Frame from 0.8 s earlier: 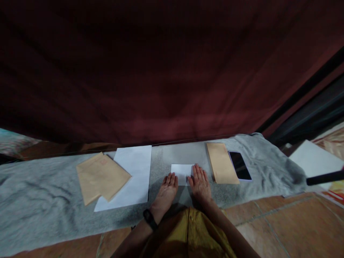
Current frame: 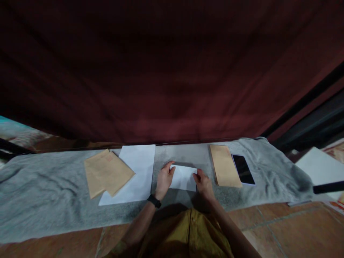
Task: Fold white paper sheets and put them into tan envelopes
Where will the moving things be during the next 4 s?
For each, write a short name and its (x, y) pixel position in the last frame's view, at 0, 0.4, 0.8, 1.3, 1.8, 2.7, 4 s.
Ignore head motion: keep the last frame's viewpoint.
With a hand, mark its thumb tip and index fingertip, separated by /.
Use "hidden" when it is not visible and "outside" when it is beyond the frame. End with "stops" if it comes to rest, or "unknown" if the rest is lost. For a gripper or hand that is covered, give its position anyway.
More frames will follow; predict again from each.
folded white paper: (183, 178) (185, 176) (183, 170) (184, 174) (185, 176) (183, 173) (179, 177)
tan envelope: (112, 173) (112, 173) (112, 173) (112, 173) (112, 173) (112, 173) (106, 169)
left hand: (173, 168)/(174, 162) (176, 174)/(178, 166) (185, 183)/(186, 172) (186, 185)/(186, 173) (186, 186)/(184, 173) (176, 182)/(176, 169) (112, 186)/(112, 184)
right hand: (195, 175)/(194, 173) (196, 172)/(195, 166) (188, 179)/(186, 170) (189, 182)/(189, 171) (193, 181)/(197, 169) (184, 180)/(186, 169) (184, 181)/(187, 169)

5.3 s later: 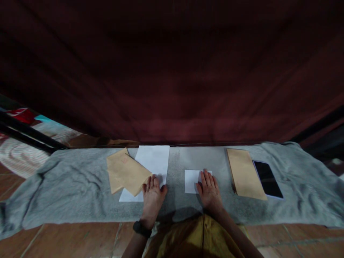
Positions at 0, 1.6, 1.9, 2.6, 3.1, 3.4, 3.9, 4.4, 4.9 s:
folded white paper: (195, 181) (207, 175) stops
tan envelope: (131, 173) (171, 179) (175, 180) (184, 188) (184, 189) (184, 190) (185, 190) (188, 188) (188, 188)
left hand: (162, 186)/(159, 179) (192, 189)/(196, 187) (195, 196)/(199, 187) (195, 210)/(196, 176) (194, 203)/(197, 178) (195, 200)/(198, 177) (196, 203)/(201, 180) (197, 207)/(204, 181) (194, 204)/(199, 178)
right hand: (199, 185)/(202, 172) (200, 188)/(196, 182) unknown

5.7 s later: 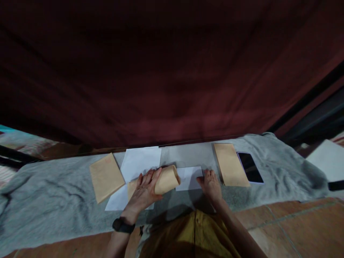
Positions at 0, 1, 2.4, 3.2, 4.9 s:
folded white paper: (189, 178) (195, 169) (190, 172) (196, 172) hidden
tan envelope: (156, 183) (156, 185) (169, 183) (173, 182) (180, 171)
left hand: (158, 194)/(160, 170) (157, 197)/(159, 171) (171, 197)/(173, 170) (174, 197)/(177, 170) (178, 187)/(174, 183)
right hand: (200, 178)/(203, 174) (205, 171)/(205, 170) (190, 176)/(187, 179) (190, 178)/(189, 173) (194, 176)/(194, 174)

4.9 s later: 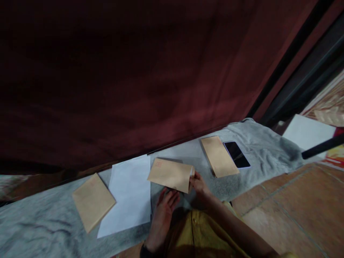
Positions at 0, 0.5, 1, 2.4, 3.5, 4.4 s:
left hand: (171, 193)/(168, 189) (177, 187)/(175, 183) (170, 185)/(170, 176) (184, 169)/(184, 158) (183, 197)/(185, 188) (181, 195)/(185, 189)
right hand: (186, 177)/(186, 175) (189, 179)/(188, 176) (192, 181)/(191, 179) (188, 188)/(182, 180) (180, 175)/(174, 167) (183, 183)/(176, 174)

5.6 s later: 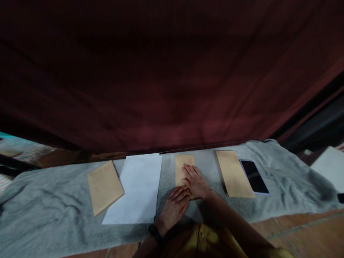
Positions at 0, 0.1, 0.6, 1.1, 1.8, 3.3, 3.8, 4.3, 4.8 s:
left hand: (188, 203)/(193, 198) (188, 203)/(193, 198) (189, 203)/(193, 197) (192, 188)/(194, 181) (195, 174)/(196, 164) (193, 175)/(193, 164) (190, 183)/(193, 174) (187, 198)/(191, 186) (184, 196)/(189, 187)
right hand: (184, 181)/(182, 169) (185, 183)/(183, 172) (192, 197)/(187, 186) (195, 203)/(188, 194) (195, 203)/(189, 194) (195, 202)/(189, 193) (195, 203)/(189, 192) (195, 202)/(189, 194) (193, 206)/(186, 196)

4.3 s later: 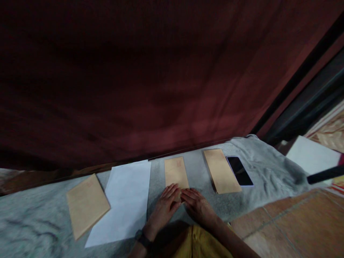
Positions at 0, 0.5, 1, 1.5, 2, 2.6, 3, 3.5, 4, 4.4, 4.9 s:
left hand: (178, 202)/(181, 189) (175, 201)/(180, 190) (181, 194)/(184, 183) (184, 179)/(185, 169) (181, 184)/(180, 173) (180, 218)/(182, 201) (179, 216)/(181, 200) (179, 215)/(180, 201) (183, 217)/(180, 204) (180, 214)/(180, 203) (172, 200)/(174, 191)
right hand: (186, 205)/(179, 198) (185, 209)/(177, 201) (184, 214)/(178, 205) (185, 213)/(177, 204) (185, 212)/(178, 205) (186, 213)/(178, 203) (187, 214)/(177, 203) (186, 208)/(179, 205) unknown

